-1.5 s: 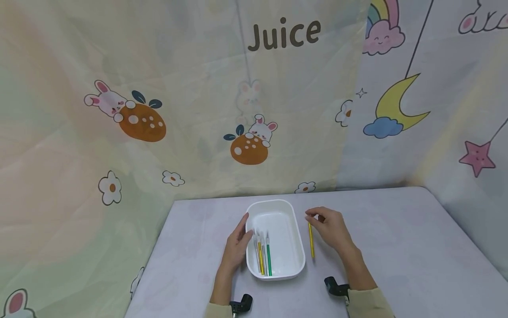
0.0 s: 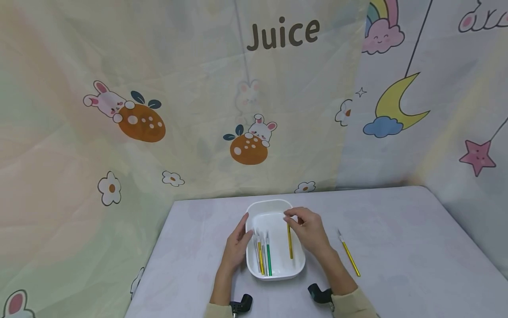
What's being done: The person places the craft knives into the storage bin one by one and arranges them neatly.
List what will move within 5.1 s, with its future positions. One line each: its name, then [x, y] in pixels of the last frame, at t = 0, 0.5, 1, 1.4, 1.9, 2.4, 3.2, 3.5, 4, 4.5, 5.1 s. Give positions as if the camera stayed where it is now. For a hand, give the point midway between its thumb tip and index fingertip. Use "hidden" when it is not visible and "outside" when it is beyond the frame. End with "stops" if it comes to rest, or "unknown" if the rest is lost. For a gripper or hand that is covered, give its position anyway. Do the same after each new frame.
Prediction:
gold craft knife: [290, 238] [284, 242] [280, 247] [279, 249] [276, 251] stops
right hand: [286, 218] [278, 223] [274, 228] [273, 229] [270, 232] [268, 233] [268, 236] [268, 237] stops

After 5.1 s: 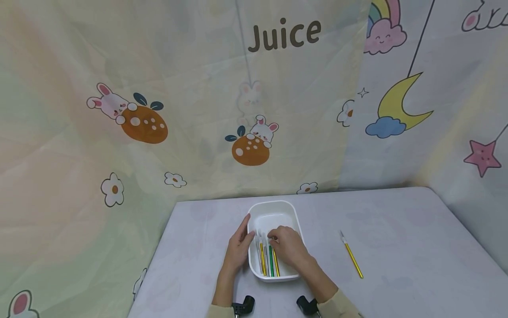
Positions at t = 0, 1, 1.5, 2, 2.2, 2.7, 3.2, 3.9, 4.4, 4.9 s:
right hand: [270, 241] [271, 243] [270, 241] [271, 230] [274, 227] [281, 222] [293, 215] [307, 213] [313, 213] [321, 212]

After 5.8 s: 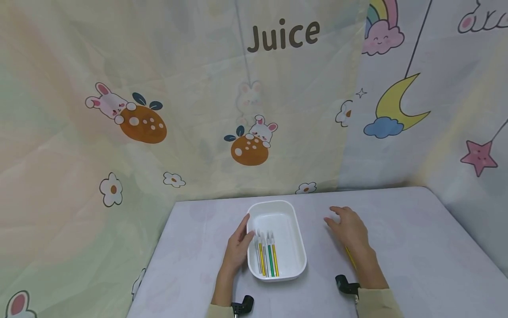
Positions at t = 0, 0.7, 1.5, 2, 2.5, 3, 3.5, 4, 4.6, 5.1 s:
gold craft knife: [349, 255] [349, 255] [349, 255] [350, 255] [344, 253] [346, 250] [345, 251] [336, 246] [326, 242] [318, 241]
right hand: [332, 216] [336, 223] [340, 230] [340, 238] [339, 237] [338, 237] [338, 237] [331, 228] [321, 222] [313, 221]

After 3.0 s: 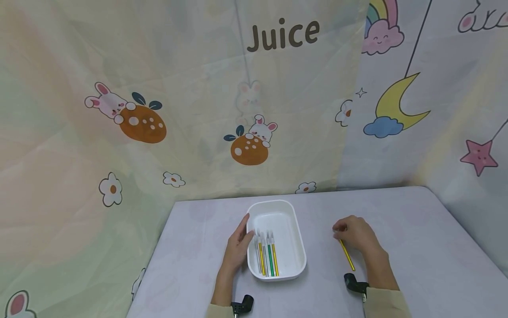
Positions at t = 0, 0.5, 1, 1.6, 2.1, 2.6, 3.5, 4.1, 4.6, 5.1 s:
gold craft knife: [345, 250] [345, 251] [336, 246] [325, 242] [318, 241] [307, 240] [300, 235] [293, 237] [286, 243] [280, 248]
right hand: [338, 236] [337, 237] [331, 228] [321, 222] [313, 220] [303, 219] [298, 214] [288, 219] [280, 224] [273, 230]

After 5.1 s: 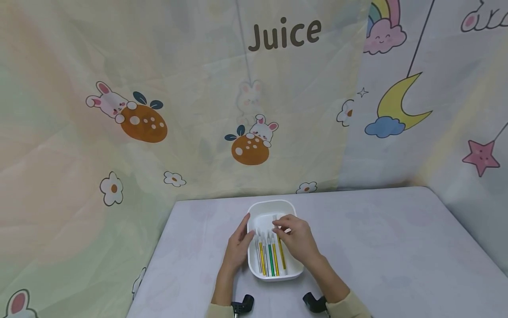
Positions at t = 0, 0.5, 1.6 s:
right hand: [274, 230] [272, 238] [275, 243]

